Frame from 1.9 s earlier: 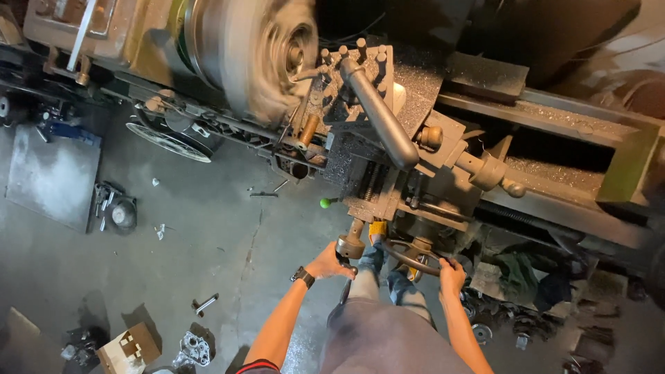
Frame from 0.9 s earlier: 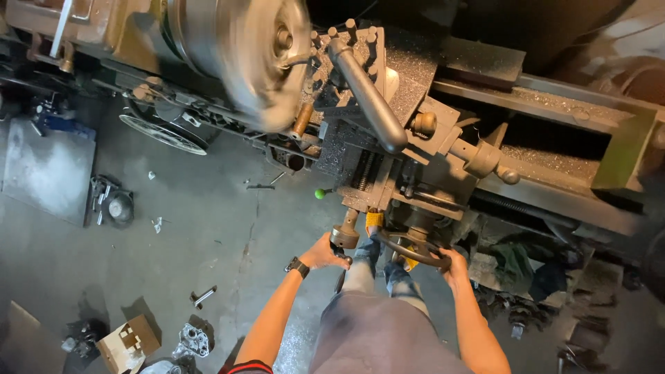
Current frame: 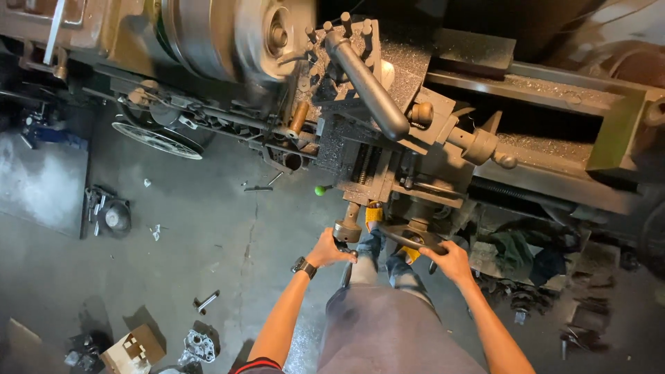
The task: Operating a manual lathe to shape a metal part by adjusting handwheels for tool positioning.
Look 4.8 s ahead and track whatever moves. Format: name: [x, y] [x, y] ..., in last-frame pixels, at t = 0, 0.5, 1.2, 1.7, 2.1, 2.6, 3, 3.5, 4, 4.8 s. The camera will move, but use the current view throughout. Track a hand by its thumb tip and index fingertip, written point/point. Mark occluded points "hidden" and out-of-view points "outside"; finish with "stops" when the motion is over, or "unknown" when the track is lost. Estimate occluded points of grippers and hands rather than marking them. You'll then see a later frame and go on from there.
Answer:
right hand: [423, 250]/[437, 250] [417, 246]/[436, 246] [408, 248]/[433, 250] [404, 247]/[430, 251] [402, 246]/[428, 250] [398, 245]/[424, 252] [397, 244]/[423, 253] [434, 234]/[443, 241] [438, 239]/[441, 236] [444, 238]/[447, 234]

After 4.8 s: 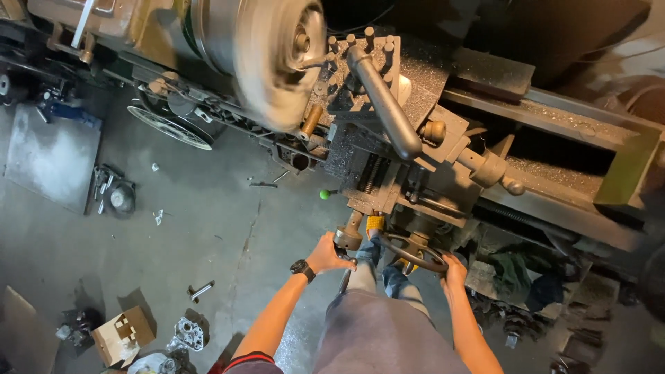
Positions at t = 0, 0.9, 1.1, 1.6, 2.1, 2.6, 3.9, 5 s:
right hand: [444, 255]/[448, 252] [445, 254]/[442, 254] [444, 264]/[439, 255] [429, 266]/[435, 268] [420, 261]/[435, 266] [416, 258]/[433, 266] [401, 256]/[428, 264] [409, 253]/[428, 262]

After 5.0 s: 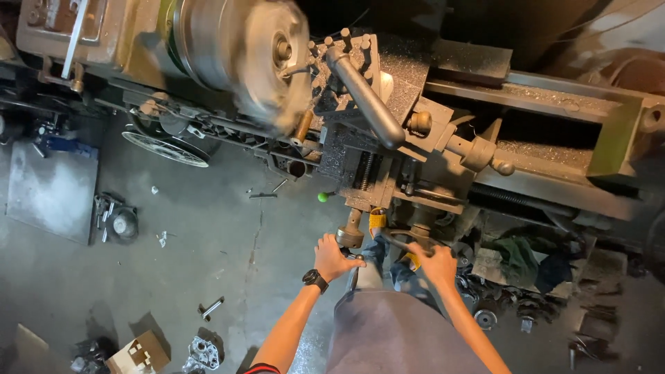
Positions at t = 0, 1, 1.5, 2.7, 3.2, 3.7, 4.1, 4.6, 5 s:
right hand: [410, 244]/[430, 251] [444, 241]/[445, 241] [444, 242]/[446, 245] [438, 257]/[442, 256] [424, 256]/[439, 250] [415, 252]/[433, 255] [413, 249]/[434, 252] [409, 251]/[433, 253] [407, 250]/[432, 253]

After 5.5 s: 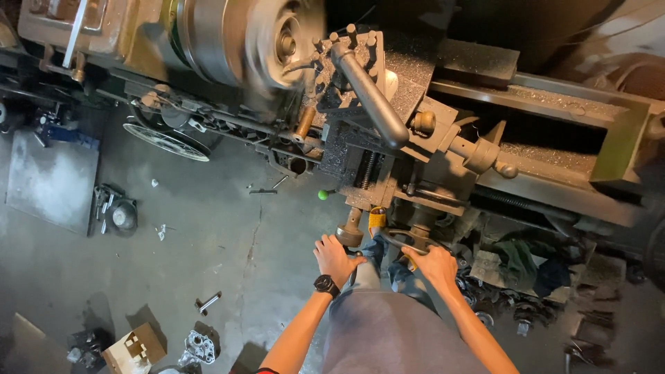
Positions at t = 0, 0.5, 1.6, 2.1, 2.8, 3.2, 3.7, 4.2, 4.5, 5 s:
left hand: [363, 264]/[336, 243] [364, 264]/[335, 242] [363, 264]/[336, 244] [361, 262]/[336, 245] [361, 262]/[334, 242] [357, 260]/[334, 243] [349, 252]/[329, 250] [353, 253]/[337, 255] stops
right hand: [403, 251]/[427, 256] [400, 251]/[424, 258] [437, 240]/[445, 249] [441, 244]/[443, 241] [442, 243]/[443, 243] [443, 243]/[450, 249] [447, 245]/[439, 245] [429, 257]/[438, 260] [421, 253]/[437, 256] [419, 249]/[434, 260]

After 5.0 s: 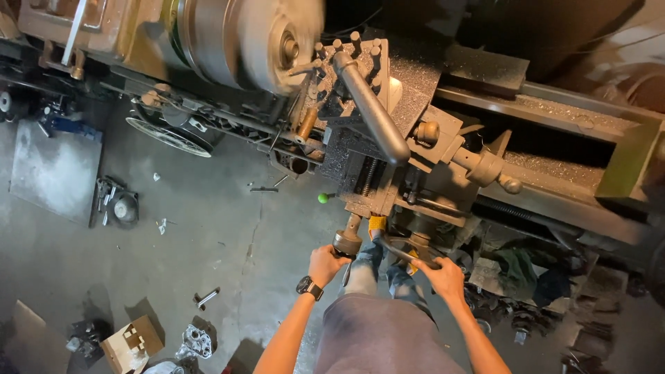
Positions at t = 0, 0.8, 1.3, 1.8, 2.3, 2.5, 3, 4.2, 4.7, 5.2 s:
left hand: [353, 262]/[336, 260] [352, 262]/[336, 259] [352, 261]/[336, 259] [352, 262]/[337, 259] [353, 262]/[336, 258] [353, 261]/[338, 258] [352, 262]/[336, 257] [350, 256]/[329, 245] [402, 264]/[401, 251] [402, 256]/[399, 245]
right hand: [416, 260]/[432, 271] [406, 258]/[427, 266] [404, 257]/[428, 262] [401, 256]/[424, 262] [400, 255]/[423, 261] [397, 256]/[423, 263] [399, 256]/[422, 261] [443, 254]/[445, 253] stops

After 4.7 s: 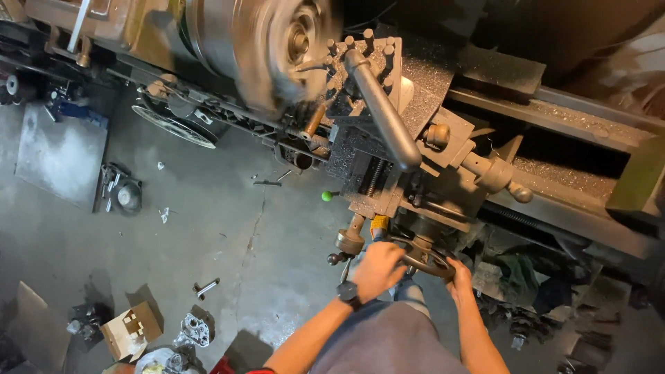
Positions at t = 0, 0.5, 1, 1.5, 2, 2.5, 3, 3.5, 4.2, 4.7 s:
left hand: [405, 268]/[405, 255] [406, 259]/[403, 248] [354, 249]/[356, 250] [361, 253]/[356, 240] [364, 251]/[357, 239] [364, 251]/[358, 240] stops
right hand: [447, 256]/[448, 259] [442, 254]/[444, 257] [452, 255]/[443, 258] [440, 275]/[444, 270] [430, 271]/[440, 271] [421, 267]/[440, 264] [415, 265]/[437, 264] [408, 261]/[431, 267] stops

